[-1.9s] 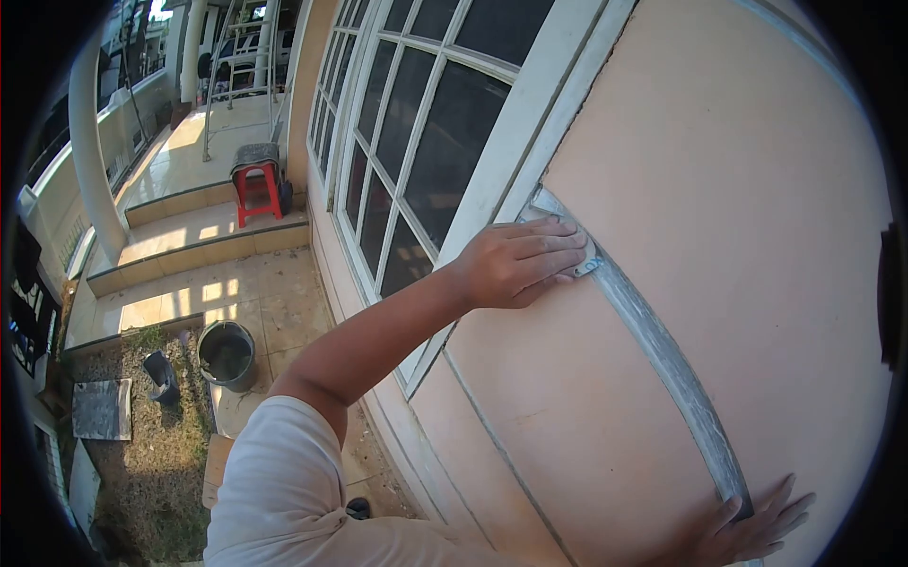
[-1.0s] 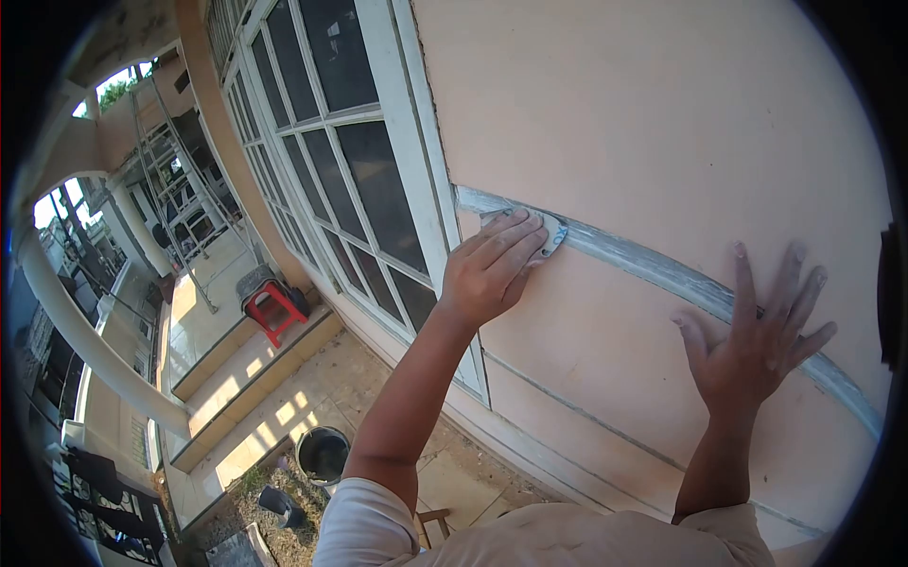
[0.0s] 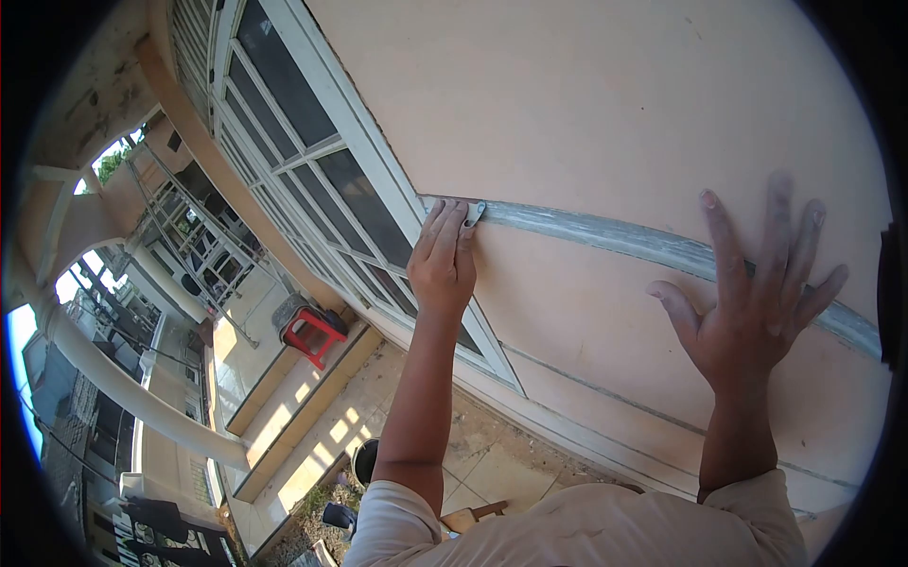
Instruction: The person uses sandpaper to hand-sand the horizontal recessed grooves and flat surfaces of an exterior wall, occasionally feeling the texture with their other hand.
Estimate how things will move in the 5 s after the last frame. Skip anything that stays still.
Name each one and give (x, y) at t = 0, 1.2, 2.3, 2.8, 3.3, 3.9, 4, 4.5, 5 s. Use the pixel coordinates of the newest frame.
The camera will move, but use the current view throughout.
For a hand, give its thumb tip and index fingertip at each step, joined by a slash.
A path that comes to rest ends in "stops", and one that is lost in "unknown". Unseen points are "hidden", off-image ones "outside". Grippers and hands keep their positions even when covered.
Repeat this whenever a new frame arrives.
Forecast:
folded piece of sandpaper: (461, 210) (453, 211) (468, 216) (503, 221) (563, 232) (534, 222) (582, 232) (549, 229) (559, 232)
left hand: (464, 223)/(460, 206) (488, 235)/(433, 199) (517, 254)/(459, 212) (552, 271)/(496, 227) (611, 261)/(547, 231) (571, 250)/(517, 224) (624, 283)/(558, 235) (582, 274)/(533, 231) (575, 273)/(562, 241)

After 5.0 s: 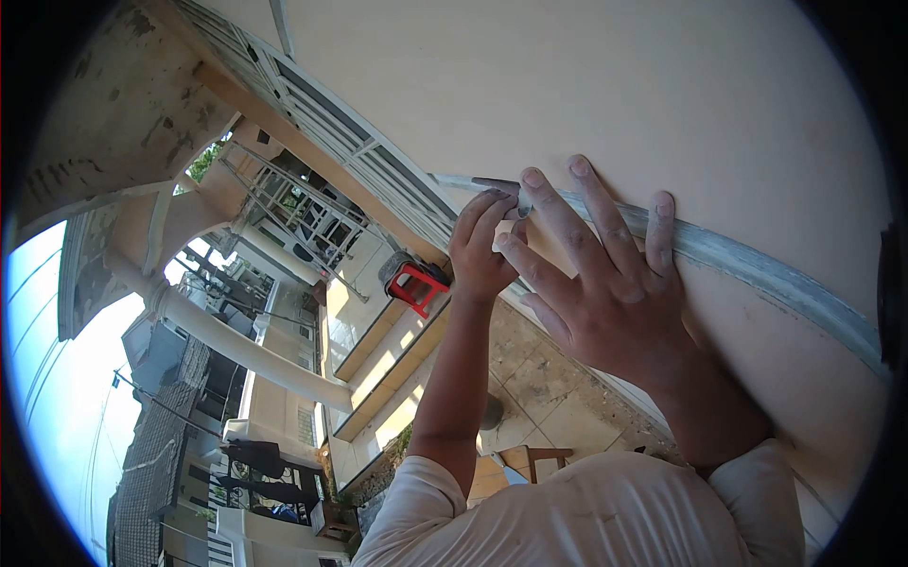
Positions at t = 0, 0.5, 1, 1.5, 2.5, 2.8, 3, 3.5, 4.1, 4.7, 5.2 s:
folded piece of sandpaper: (504, 193) (440, 261) (443, 282) (449, 257) (469, 274) (467, 258) (451, 248) (430, 235) (473, 186) (525, 196) (523, 198)
left hand: (524, 223)/(506, 200) (449, 270)/(439, 261) (450, 291)/(440, 282) (455, 262)/(449, 256) (472, 279)/(467, 274) (471, 263)/(466, 258) (458, 254)/(450, 249) (438, 242)/(432, 234) (490, 210)/(472, 186) (517, 212)/(515, 193) (522, 214)/(523, 201)
right hand: (533, 283)/(517, 237) (533, 283)/(515, 235) (570, 248)/(543, 199) (564, 243)/(610, 186) (567, 501)/(586, 514) (590, 530)/(601, 544) (622, 524)/(635, 534) (645, 534)/(657, 540) (634, 541)/(653, 545) (611, 335)/(601, 315) (575, 218)/(545, 196)

